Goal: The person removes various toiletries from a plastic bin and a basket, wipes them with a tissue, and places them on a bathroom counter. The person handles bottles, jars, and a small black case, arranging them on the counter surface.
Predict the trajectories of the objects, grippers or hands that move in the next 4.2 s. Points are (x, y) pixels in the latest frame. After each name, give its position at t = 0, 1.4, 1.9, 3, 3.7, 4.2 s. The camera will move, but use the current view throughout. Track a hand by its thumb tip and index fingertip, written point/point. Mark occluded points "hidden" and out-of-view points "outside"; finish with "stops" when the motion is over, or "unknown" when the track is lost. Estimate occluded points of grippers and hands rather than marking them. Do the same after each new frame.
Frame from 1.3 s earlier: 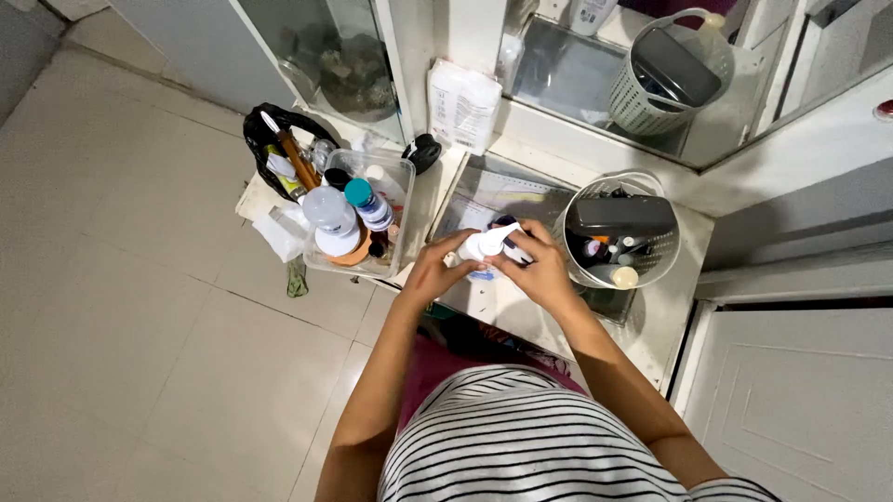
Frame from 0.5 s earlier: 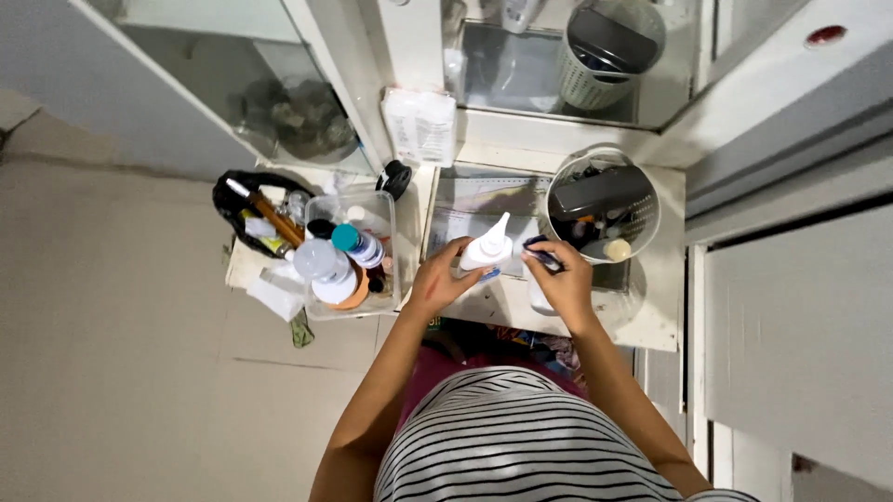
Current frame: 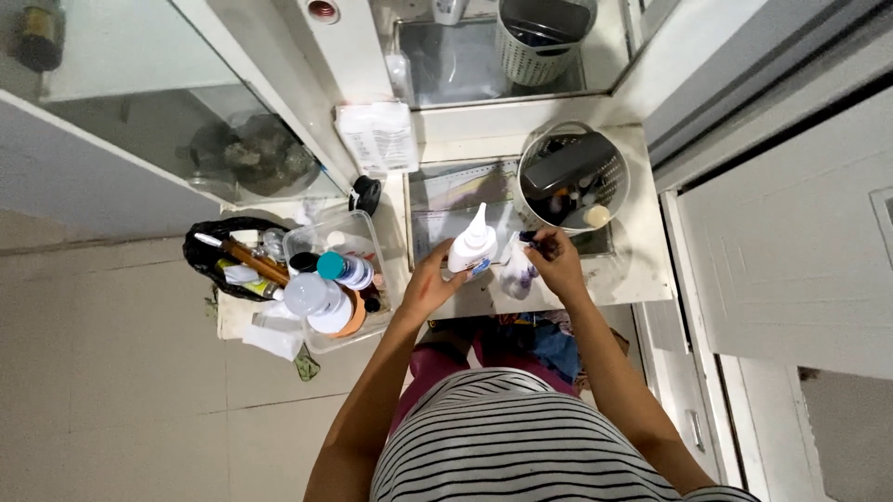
white pump lotion bottle: (472, 248) (484, 249) (429, 131) (425, 117) (425, 208) (441, 224)
left hand: (471, 274)/(456, 241) (489, 262)/(466, 238) (380, 273)/(357, 255) (285, 316)/(256, 304) (426, 201)/(404, 197) (425, 205)/(418, 192)
right hand: (526, 248)/(535, 236) (493, 247)/(487, 202) (430, 137)/(435, 99) (447, 128)/(479, 80) (426, 222)/(432, 201) (450, 231)/(432, 168)

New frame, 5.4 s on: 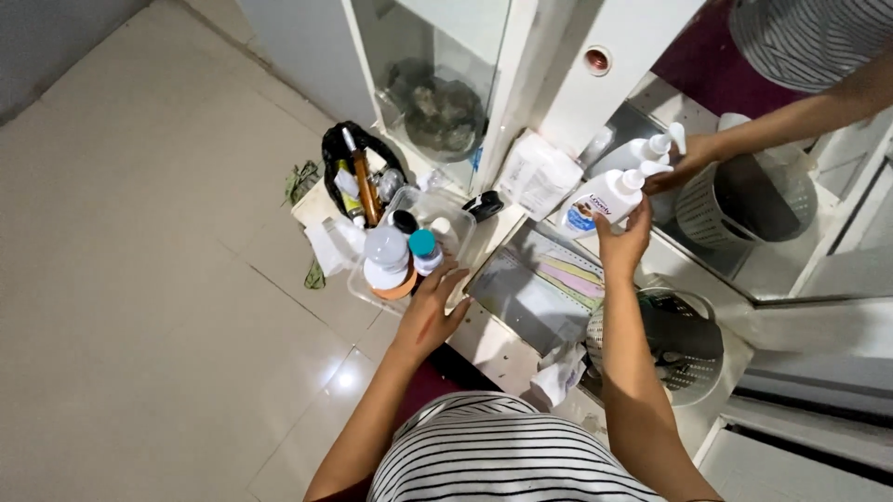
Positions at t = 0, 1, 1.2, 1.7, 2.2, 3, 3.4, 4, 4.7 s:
round white plastic basket: (664, 346) (684, 351) (667, 343) (671, 341) (667, 353) (667, 373) stops
clear bottle with cream cap: (675, 397) (675, 397) (675, 397) (675, 397) (670, 398) (666, 377) (601, 295) (578, 259) (574, 242)
left hand: (471, 299)/(469, 270) (546, 298)/(560, 279) (575, 319)/(590, 302) (630, 332)/(650, 311) (626, 350)/(647, 303) (630, 402)/(638, 375) (539, 321)/(520, 284) (528, 310)/(523, 280) (527, 306)/(522, 276)
right hand: (592, 215)/(642, 192) (632, 319)/(654, 286) (654, 362)/(685, 301) (691, 380)/(709, 364) (648, 400)/(661, 386) (739, 375)/(745, 353) (624, 289)/(637, 264) (591, 260)/(601, 243) (578, 241)/(590, 221)

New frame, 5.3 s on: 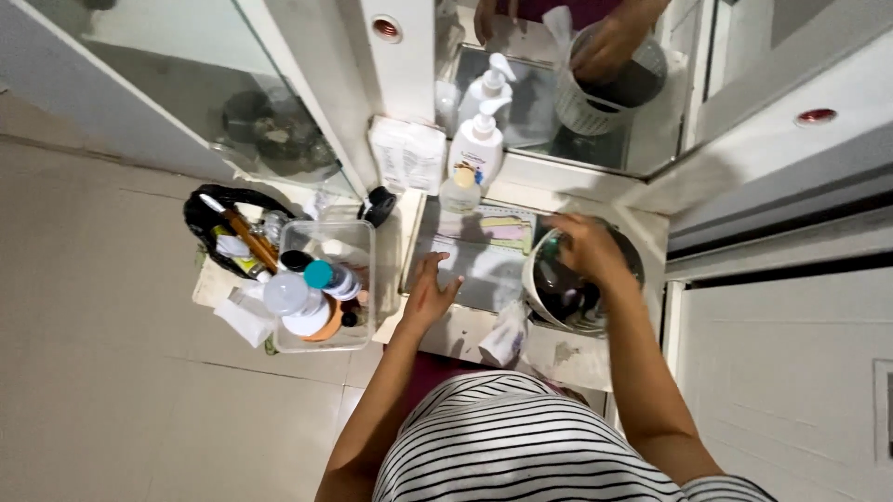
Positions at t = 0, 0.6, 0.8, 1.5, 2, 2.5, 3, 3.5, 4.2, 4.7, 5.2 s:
dark grey oblong case: (586, 261) (577, 253) (544, 254) (442, 275) (446, 241) (452, 246) (420, 217) (397, 199) (408, 206) (406, 199) (407, 193)
small round black container: (378, 205) (378, 205) (378, 205) (378, 205) (376, 205) (395, 196) (402, 262) (408, 284) (418, 275) (411, 263) (413, 257)
left hand: (461, 280)/(447, 256) (510, 294)/(499, 270) (538, 339)/(511, 269) (427, 273)/(416, 269) (393, 214)/(373, 188) (393, 205)/(384, 186) (401, 279)/(384, 254) (409, 304)/(394, 278) (418, 292)/(401, 263) (413, 280)/(396, 257) (417, 274)/(398, 250)
right hand: (561, 245)/(542, 225) (571, 292)/(579, 231) (518, 274)/(557, 228) (471, 301)/(444, 248) (450, 262)/(454, 222) (469, 274)/(477, 233) (443, 250)/(431, 222) (422, 231)/(414, 198) (439, 211)/(431, 201) (418, 214)/(397, 199) (423, 211)/(404, 192)

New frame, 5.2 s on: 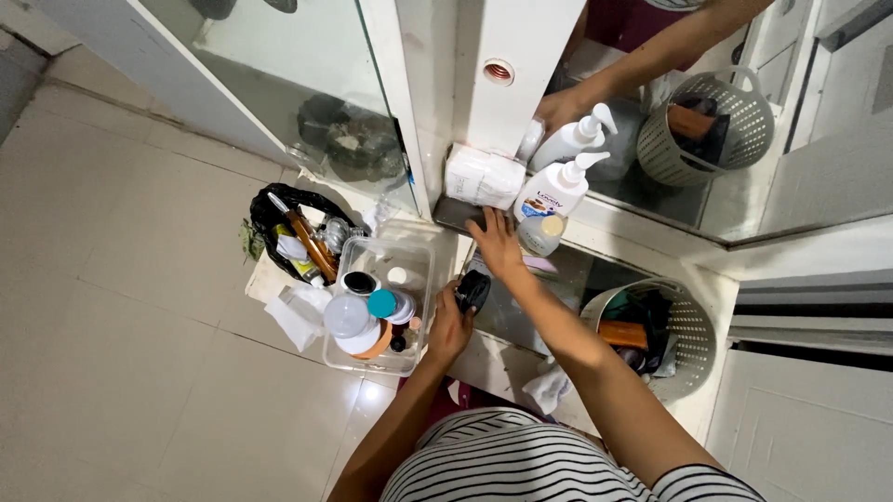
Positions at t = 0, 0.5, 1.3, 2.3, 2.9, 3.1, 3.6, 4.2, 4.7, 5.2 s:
crumpled white and purple tube: (548, 386) (548, 386) (548, 386) (548, 386) (549, 366) (544, 360) (586, 375) (704, 337) (683, 333) (683, 333)
small round black container: (472, 290) (475, 293) (458, 204) (455, 193) stops
left hand: (473, 308)/(458, 280) (467, 304)/(455, 278) (468, 314)/(455, 279) (502, 343)/(498, 306) (542, 384)/(539, 363) (536, 375)/(534, 361) (589, 383)/(586, 360) (476, 370)/(462, 341) (343, 296)/(337, 274) (347, 275)/(338, 252)
right hand: (484, 240)/(469, 219) (502, 287)/(494, 254) (468, 216)/(478, 188) (522, 269)/(534, 240) (603, 370)/(602, 334) (612, 393)/(607, 358) (593, 402)/(603, 371) (625, 338)/(671, 306) (404, 278)/(384, 247) (406, 273)/(395, 249)

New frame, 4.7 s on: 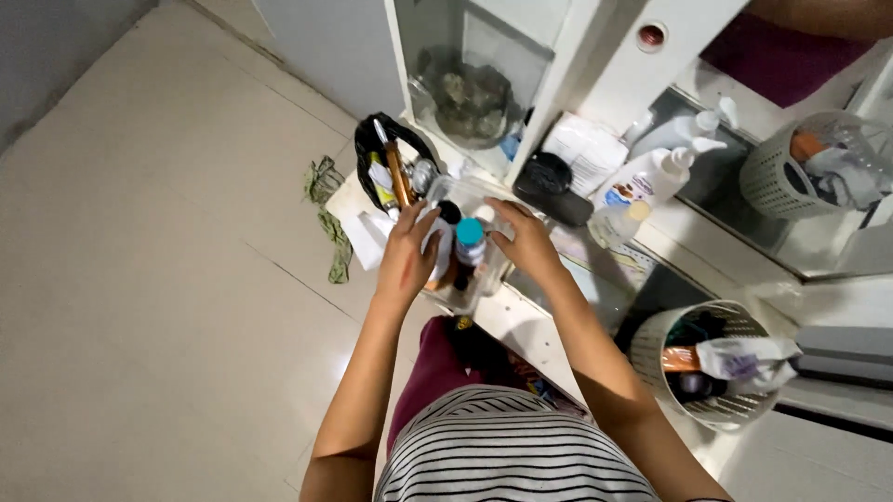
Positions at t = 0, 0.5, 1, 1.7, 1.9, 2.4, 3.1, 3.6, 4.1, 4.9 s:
white bottle with red label: (484, 216) (496, 221) (578, 246) (625, 313) (633, 294) (631, 286) (631, 275) stops
white bottle with black cap: (448, 215) (448, 215) (448, 215) (448, 215) (448, 215) (448, 215) (448, 215) (444, 200) (446, 189) (642, 281)
left hand: (440, 232)/(441, 209) (450, 212)/(448, 189) (541, 265)/(554, 218) (613, 338)/(613, 306) (585, 312)/(594, 281) (570, 315)/(567, 280) (437, 223)/(417, 185) (408, 207)/(395, 184) (424, 204)/(414, 174) (633, 288)/(640, 258)
right hand: (493, 234)/(486, 198) (497, 229)/(494, 203) (612, 247)/(627, 227) (664, 321)/(688, 295) (662, 297)/(677, 273) (644, 295)/(655, 270) (469, 202)/(467, 185) (449, 215)/(431, 189) (461, 196)/(447, 163) (673, 283)/(702, 244)

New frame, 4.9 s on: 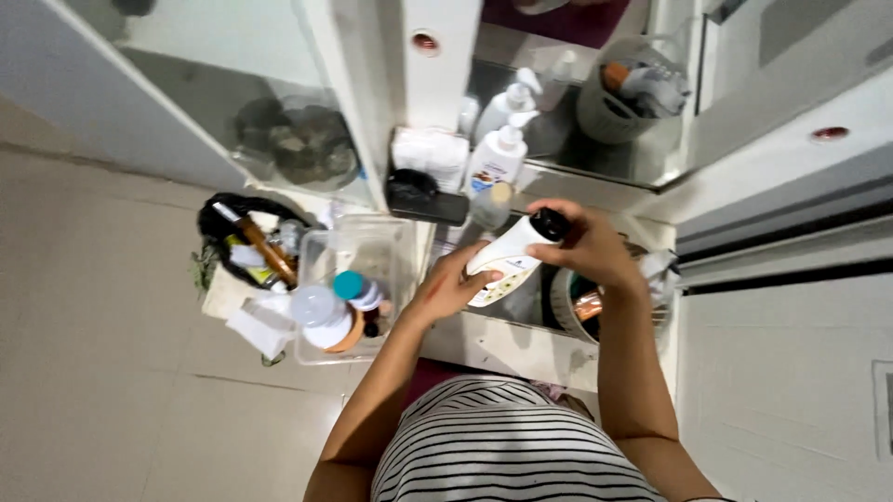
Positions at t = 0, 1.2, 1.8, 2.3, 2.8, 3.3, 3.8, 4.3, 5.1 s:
white bottle with red label: (518, 244) (518, 244) (518, 244) (518, 244) (518, 244) (523, 255) (523, 244) (573, 188) (584, 181)
white bottle with black cap: (509, 259) (534, 180) stops
left hand: (500, 272)/(497, 241) (501, 273)/(494, 258) (496, 276)/(488, 261) (485, 289)/(479, 269) (385, 310)/(377, 289) (469, 295)/(462, 266) (508, 283)/(502, 264) (508, 275)/(502, 257) (476, 291)/(469, 263)
right hand: (530, 254)/(537, 209) (533, 181)/(544, 153) (562, 171)/(573, 140) (530, 245)/(534, 216) (437, 269)/(432, 251) (525, 280)/(536, 233) (528, 251)/(532, 225) (575, 193)/(589, 171) (609, 170)/(625, 148)

